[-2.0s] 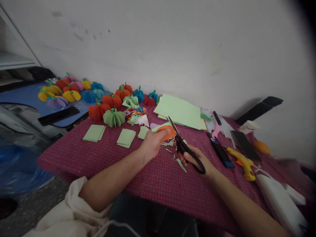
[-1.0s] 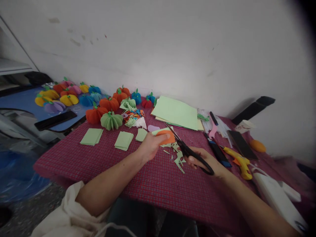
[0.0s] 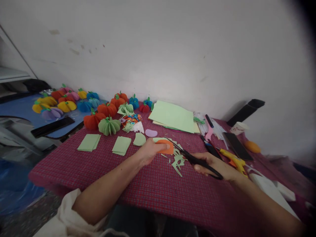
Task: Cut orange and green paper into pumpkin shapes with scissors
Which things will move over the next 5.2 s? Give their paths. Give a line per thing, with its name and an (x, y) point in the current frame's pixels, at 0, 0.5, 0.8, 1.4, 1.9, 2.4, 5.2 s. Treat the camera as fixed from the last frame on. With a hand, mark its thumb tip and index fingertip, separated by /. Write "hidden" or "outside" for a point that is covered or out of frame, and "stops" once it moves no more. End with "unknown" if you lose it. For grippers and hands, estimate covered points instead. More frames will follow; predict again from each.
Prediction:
black-handled scissors: (190, 157) (193, 160) (193, 160) (191, 160) (190, 160) (190, 160) (198, 149)
orange paper template: (165, 147) (168, 151) (168, 153) (168, 153) (168, 152) (168, 153) (169, 162)
rounded green paper piece: (160, 140) (162, 143) (162, 145) (162, 145) (162, 144) (162, 145) (167, 152)
left hand: (170, 147)/(171, 145) (172, 152)/(173, 151) (172, 154)/(174, 153) (172, 154)/(174, 152) (172, 154)/(173, 153) (172, 154)/(173, 153) (173, 164)/(174, 161)
right hand: (195, 169)/(185, 162) (202, 171)/(189, 165) (199, 171)/(189, 166) (196, 170)/(189, 169) (195, 170)/(190, 170) (196, 170)/(192, 171) (197, 164)/(194, 154)

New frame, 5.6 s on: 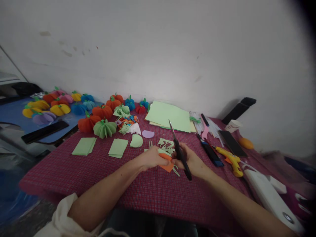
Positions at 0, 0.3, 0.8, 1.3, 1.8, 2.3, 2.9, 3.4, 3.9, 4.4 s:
black-handled scissors: (178, 149) (175, 149) (176, 147) (180, 136) (175, 137) (175, 137) (180, 139) (192, 168) (185, 164) (178, 158)
orange paper template: (167, 163) (166, 162) (166, 159) (163, 140) (159, 142) (159, 142) (156, 141) (159, 143) (159, 144) (161, 147)
rounded green paper piece: (165, 153) (164, 152) (165, 150) (166, 132) (161, 134) (162, 134) (158, 132) (161, 134) (162, 135) (161, 138)
left hand: (169, 164)/(169, 162) (169, 164)/(168, 163) (171, 160)/(170, 157) (164, 139)/(164, 136) (161, 137)/(160, 136) (161, 138)/(161, 137) (158, 136)/(158, 135) (161, 138)/(160, 137) (162, 140)/(162, 139) (164, 142)/(164, 141)
right hand: (172, 163)/(174, 150) (170, 165)/(171, 150) (170, 160)/(172, 147) (170, 143)/(176, 135) (165, 146)/(170, 137) (164, 146)/(171, 137) (176, 151)/(173, 143) (193, 181)/(185, 174) (187, 177)/(181, 172) (178, 168)/(172, 163)

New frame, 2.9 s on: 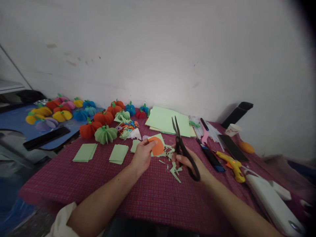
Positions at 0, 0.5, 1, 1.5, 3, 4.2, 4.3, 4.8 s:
black-handled scissors: (180, 145) (193, 174) (186, 170) (178, 163) (178, 161) (185, 167) stops
orange paper template: (157, 146) (159, 148) (160, 150) (162, 153) (162, 154) (164, 160) (164, 161) (164, 163)
rounded green paper piece: (159, 138) (162, 139) (162, 140) (161, 143) (160, 145) (164, 151) (164, 151) hidden
left hand: (158, 141)/(159, 140) (161, 143)/(160, 142) (162, 145)/(162, 144) (165, 148)/(164, 147) (165, 150)/(164, 148) (169, 157)/(169, 156) (170, 158)/(169, 157) (170, 161)/(170, 159)
right hand: (177, 156)/(173, 148) (194, 188)/(186, 180) (187, 183)/(181, 178) (179, 174)/(173, 168) (178, 172)/(174, 169) (187, 178)/(178, 171) (187, 179)/(178, 171) (187, 181)/(181, 176)

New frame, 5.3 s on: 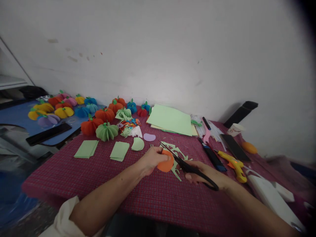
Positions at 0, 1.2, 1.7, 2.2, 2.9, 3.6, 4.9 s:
black-handled scissors: (185, 166) (191, 167) (191, 167) (192, 166) (181, 146) (178, 145) (180, 142)
orange paper template: (165, 161) (167, 166) (167, 167) (166, 167) (164, 155) (168, 159) (132, 142)
left hand: (171, 159)/(170, 157) (171, 164)/(174, 164) (173, 167)/(174, 165) (172, 166)/(173, 165) (169, 152)/(169, 151) (170, 150)/(168, 152) (131, 143)/(128, 140)
right hand: (186, 177)/(179, 171) (193, 178)/(185, 173) (194, 179)/(187, 176) (194, 175)/(192, 174) (178, 153)/(177, 146) (170, 155)/(172, 147) (177, 147)/(180, 140)

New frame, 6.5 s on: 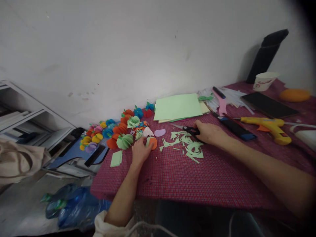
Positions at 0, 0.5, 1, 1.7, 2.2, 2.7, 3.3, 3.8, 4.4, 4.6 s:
black-handled scissors: (190, 130) (191, 134) (190, 138) stops
orange paper template: (153, 143) (153, 143) (153, 143) (153, 143) (158, 134) (165, 158) (161, 153) (173, 166) stops
left hand: (153, 143)/(147, 138) (155, 146)/(151, 142) (155, 146)/(151, 144) (155, 146)/(150, 143) (135, 140)/(134, 135) (145, 145)/(146, 145) (145, 147)/(146, 146) (131, 145)/(132, 141) (135, 156)/(131, 156) (139, 156)/(133, 155)
right hand: (196, 134)/(196, 128) (197, 137)/(197, 134) (158, 141)/(158, 138) (157, 139)/(156, 140) (159, 130)/(158, 131) (161, 152)/(155, 151) (159, 148)/(156, 147) (172, 161)/(167, 159) (167, 146)/(168, 146) (172, 147)/(171, 145)

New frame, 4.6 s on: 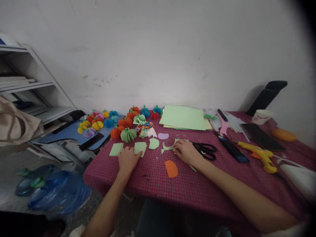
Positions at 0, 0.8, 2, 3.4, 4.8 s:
orange paper template: (171, 169) (171, 170) (171, 170) (182, 150) (182, 151)
folded green paper rectangle: (141, 149) (141, 148) (140, 141) (175, 144) (176, 147)
left hand: (141, 152)/(135, 149) (136, 152)/(136, 151) (138, 147)/(138, 146) (177, 144)/(181, 150) (180, 147)/(175, 155)
right hand: (175, 151)/(174, 149) (169, 167)/(165, 160) (172, 163)/(171, 165) (182, 143)/(181, 145) (181, 143)/(182, 145)

